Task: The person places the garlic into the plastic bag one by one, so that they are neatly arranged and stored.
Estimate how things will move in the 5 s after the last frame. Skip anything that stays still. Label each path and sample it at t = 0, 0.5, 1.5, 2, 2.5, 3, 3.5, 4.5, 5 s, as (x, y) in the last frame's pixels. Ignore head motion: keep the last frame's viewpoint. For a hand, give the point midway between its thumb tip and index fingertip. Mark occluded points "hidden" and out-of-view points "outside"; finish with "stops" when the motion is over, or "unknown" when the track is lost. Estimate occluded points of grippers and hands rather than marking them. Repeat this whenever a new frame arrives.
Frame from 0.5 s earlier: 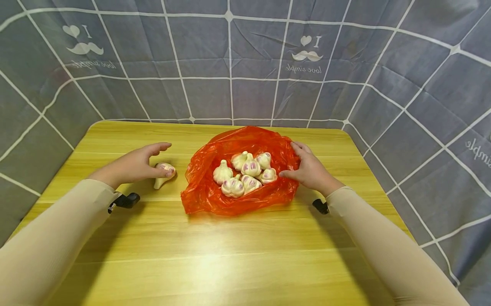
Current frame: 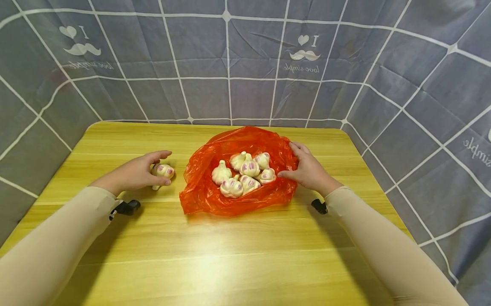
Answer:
white garlic bulb with purple streaks: (163, 172) (163, 172) (163, 172) (163, 172) (163, 172) (162, 171) (163, 170) (197, 147) (225, 151)
left hand: (169, 167) (169, 169) (168, 172) (168, 173) (167, 173) (166, 173) (167, 170) (201, 149) (228, 154)

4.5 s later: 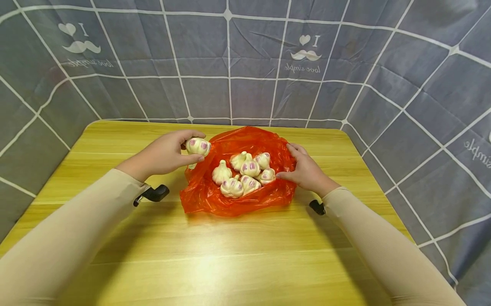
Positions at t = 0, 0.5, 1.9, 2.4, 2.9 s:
white garlic bulb with purple streaks: (198, 147) (226, 151) (236, 165) stops
left hand: (202, 148) (229, 154) (238, 164) (231, 163) (222, 160)

